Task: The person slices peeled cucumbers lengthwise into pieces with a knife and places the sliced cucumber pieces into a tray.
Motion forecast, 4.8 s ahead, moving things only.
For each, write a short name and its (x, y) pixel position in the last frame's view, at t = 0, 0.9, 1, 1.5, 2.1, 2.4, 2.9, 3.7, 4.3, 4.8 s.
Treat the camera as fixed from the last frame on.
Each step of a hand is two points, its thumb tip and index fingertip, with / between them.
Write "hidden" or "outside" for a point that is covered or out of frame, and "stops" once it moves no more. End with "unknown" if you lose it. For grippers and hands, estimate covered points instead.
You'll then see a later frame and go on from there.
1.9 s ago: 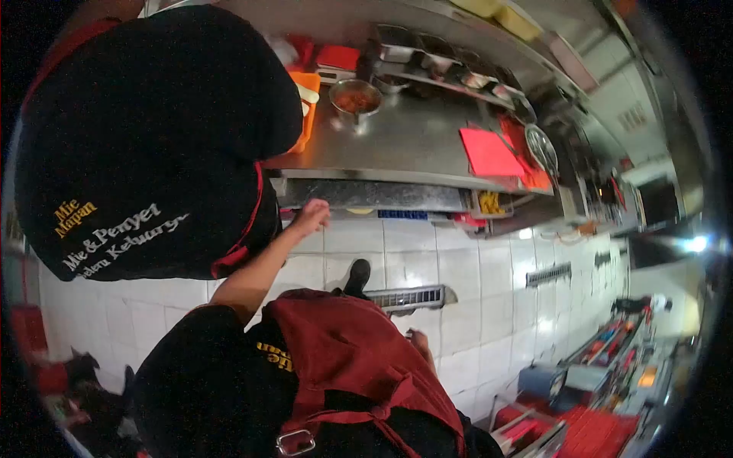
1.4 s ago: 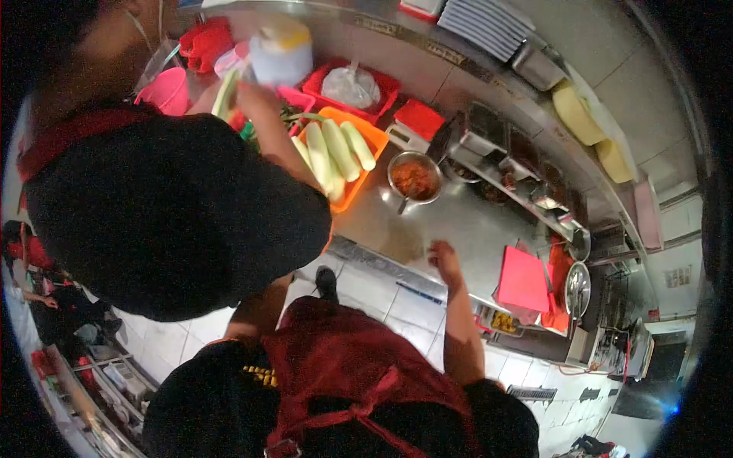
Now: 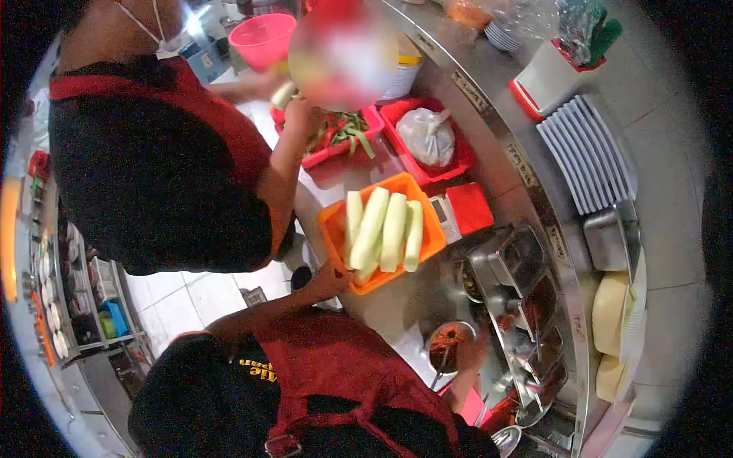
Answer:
green-handled knife: hidden (316, 105) (308, 108) (321, 105) (315, 114) (410, 173) (439, 268) (387, 249) (387, 269) (433, 272)
peeled cucumber: hidden hidden hidden hidden hidden (334, 222) (345, 227) (378, 221) (385, 228) (348, 243)
left hand: (353, 279)/(344, 269) (238, 338)/(237, 337) (244, 342)/(242, 340) (249, 336)/(246, 331) (234, 294)/(236, 295) (281, 264)/(283, 257) (354, 207)/(342, 188) (370, 171)/(388, 187) (374, 174)/(389, 192) (343, 203)/(357, 215)
right hand: (464, 333)/(473, 328) (295, 101)/(297, 111) (291, 104)/(292, 110) (300, 104)/(304, 110) (315, 108)/(311, 116) (399, 212)/(402, 207) (427, 307)/(435, 298) (380, 303)/(385, 285) (376, 308)/(380, 296) (398, 309)/(391, 299)

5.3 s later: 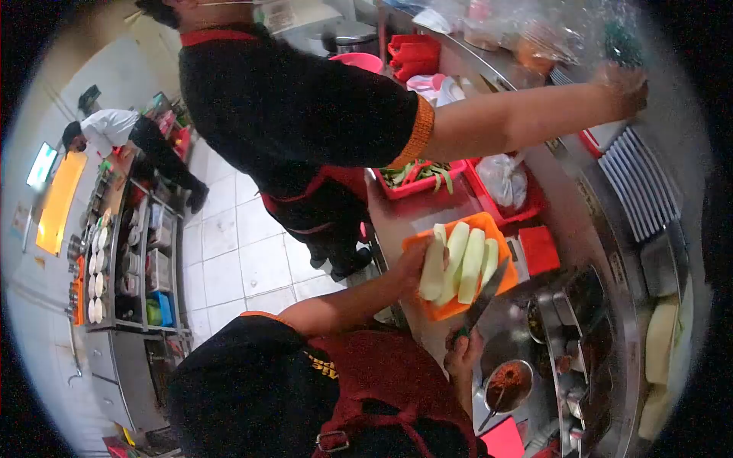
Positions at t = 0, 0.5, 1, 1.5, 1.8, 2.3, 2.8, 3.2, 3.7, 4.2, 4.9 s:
green-handled knife: (481, 301) (496, 302) (509, 292) (502, 290) (490, 290) (496, 293) (507, 274) (526, 249) (493, 235) (513, 226) (478, 276)
peeled cucumber: (433, 263) (496, 262) (520, 255) (517, 244) (514, 234) (512, 252) (512, 269) (519, 295) (515, 280) (511, 288) (471, 267)
left hand: (432, 234)/(447, 245) (501, 207)/(508, 229) (524, 205)/(533, 224) (520, 192)/(528, 210) (508, 173)/(523, 198) (505, 182)/(522, 212) (510, 200)/(524, 222) (521, 216)/(534, 243) (511, 245)/(529, 231) (491, 316)/(498, 278) (467, 269)/(455, 246)
right hand: (463, 336)/(457, 329) (467, 340)/(462, 332) (480, 338)/(473, 332) (474, 332)/(469, 331) (465, 333)/(464, 329) (468, 333)/(463, 332) (471, 330)/(468, 323) (481, 320)/(487, 304) (486, 312)/(497, 308) (517, 294)/(524, 297) (466, 304)/(468, 308)

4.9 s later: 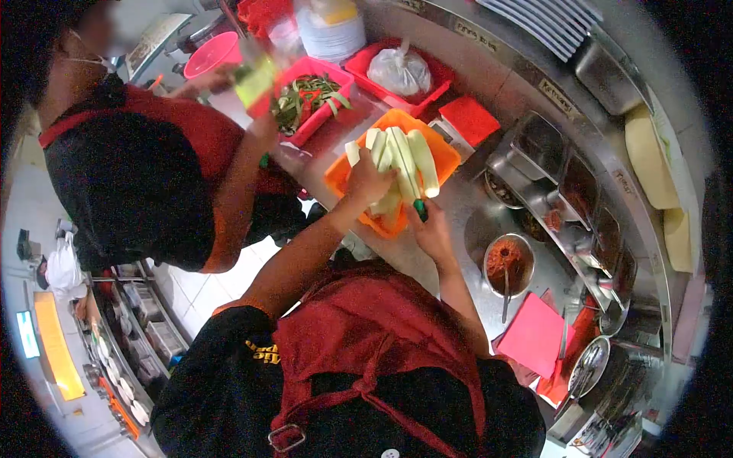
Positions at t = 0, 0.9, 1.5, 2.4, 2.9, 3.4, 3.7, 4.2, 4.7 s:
green-handled knife: (407, 172) (417, 168) (419, 163) (429, 147) (431, 123) (427, 119) (432, 108) (413, 80) (373, 79)
peeled cucumber: (395, 166) (371, 104) (387, 101) (409, 117) (425, 135) (426, 137) (437, 153) (436, 158) (412, 154)
left hand: (396, 171)/(371, 155) (341, 72)/(380, 78) (358, 62)/(390, 72) (365, 76)/(417, 87) (381, 91)/(435, 107) (376, 57)/(413, 62) (396, 73)/(424, 80) (395, 83)/(424, 86) (406, 133)/(407, 110)
right hand: (409, 205)/(416, 209) (424, 222)/(419, 224) (424, 222)/(421, 219) (431, 214)/(427, 218) (430, 199)/(425, 195) (428, 197)/(425, 188) (430, 191)/(427, 178) (416, 175)/(419, 155) (413, 161)/(422, 143)

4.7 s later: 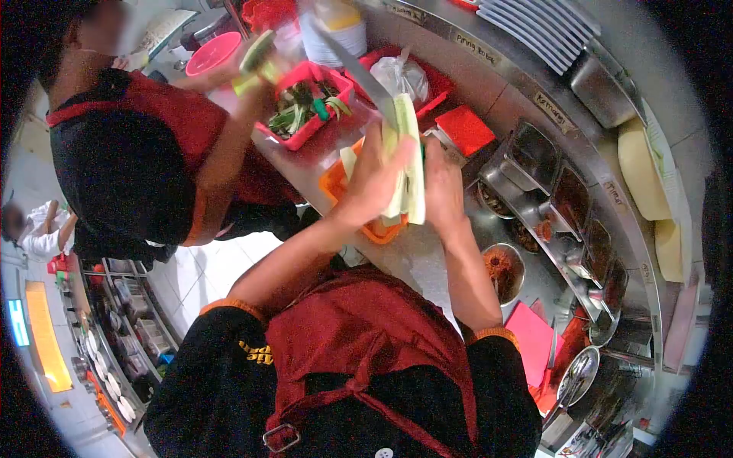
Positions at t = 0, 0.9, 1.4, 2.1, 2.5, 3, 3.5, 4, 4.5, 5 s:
green-handled knife: (372, 86) (433, 144) (431, 150) (415, 153) (403, 152) (426, 152) (391, 164) (398, 173) (403, 177) (416, 156)
peeled cucumber half: hidden hidden hidden (375, 194) (363, 178) (350, 139) (353, 127) (358, 118) (368, 118) (390, 139)
left hand: (401, 140)/(404, 118) (411, 179)/(393, 153) (409, 166)/(402, 146) (380, 171)/(366, 159) (349, 129)/(347, 126) (321, 90)/(352, 91) (319, 74)/(349, 75) (311, 65)/(344, 66) (315, 58)/(354, 59) (344, 66)/(386, 75)
right hand: (407, 168)/(417, 151) (436, 186)/(446, 181) (419, 198)/(432, 195) (397, 203)/(416, 201) (384, 206)/(391, 211) (413, 219)/(397, 231) (400, 236)/(387, 236) (403, 240)/(392, 241) (404, 237)/(395, 243) (406, 233)/(399, 235)

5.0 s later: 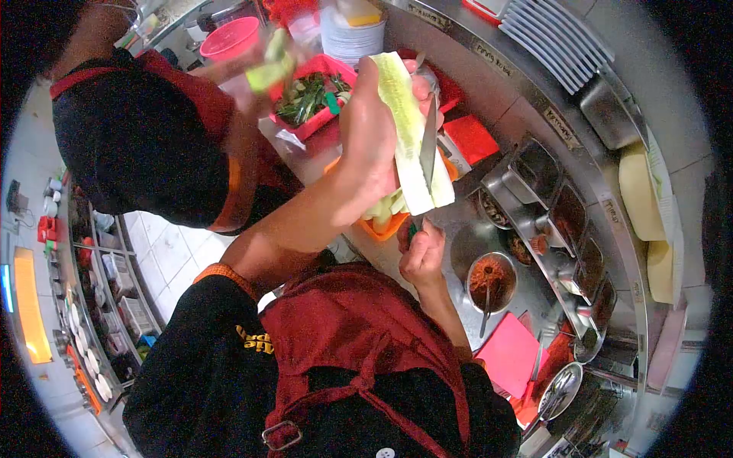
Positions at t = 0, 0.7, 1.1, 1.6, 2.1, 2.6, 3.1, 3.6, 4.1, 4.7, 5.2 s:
green-handled knife: (428, 155) (434, 123) (434, 113) (426, 97) (387, 72) (352, 123) (525, 51) (449, 159) (448, 192) (448, 200) (439, 190)
peeled cucumber half: (411, 133) (423, 154) (427, 163) (434, 164) (429, 132) (419, 118) (391, 152) (381, 154) (392, 159) (384, 173) (384, 173)
left hand: (377, 57)/(415, 72) (392, 82)/(430, 105) (399, 89)/(440, 116) (396, 91)/(440, 115) (417, 130)/(419, 110) (430, 146)/(426, 112) (395, 170)/(391, 146) (391, 173)/(381, 153) (397, 172)/(387, 152) (372, 158)/(365, 148) (385, 149)/(374, 140)
right hand: (413, 229)/(403, 231) (419, 208)/(406, 200) (424, 198)/(407, 196) (429, 177)/(404, 175) (423, 158)/(430, 147) (438, 145)/(461, 129) (517, 112)/(539, 107) (450, 197)/(446, 202) (438, 220)/(442, 225) (432, 230)/(437, 237) (414, 226)/(424, 229)

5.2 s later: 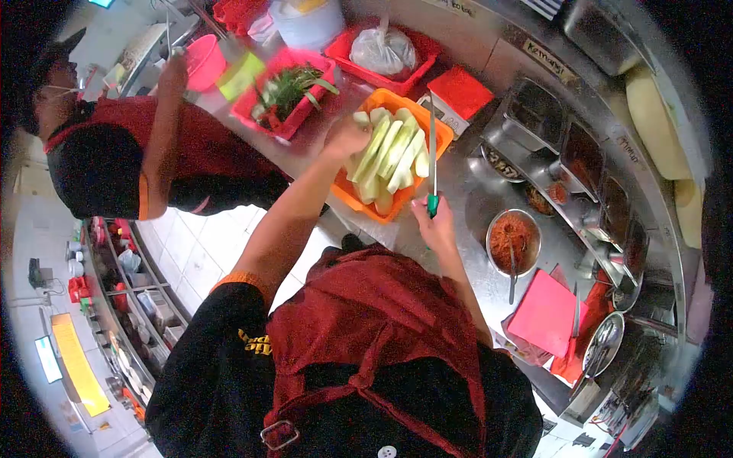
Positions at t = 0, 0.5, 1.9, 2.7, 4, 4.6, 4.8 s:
green-handled knife: (433, 158) (422, 148) (368, 56) (390, 76) (384, 100) (410, 43) (410, 16)
peeled cucumber: (359, 128) (357, 131) (348, 30) (376, 34) (349, 25) (372, 49) (372, 48)
left hand: (369, 127)/(357, 120) (369, 128)/(359, 119) outside outside outside outside outside
right hand: (414, 202)/(426, 202) (406, 195)/(419, 195) (342, 121)/(349, 129) (357, 148)/(372, 165) (360, 168)/(369, 179) (377, 146)/(379, 149) (378, 129)/(381, 113)

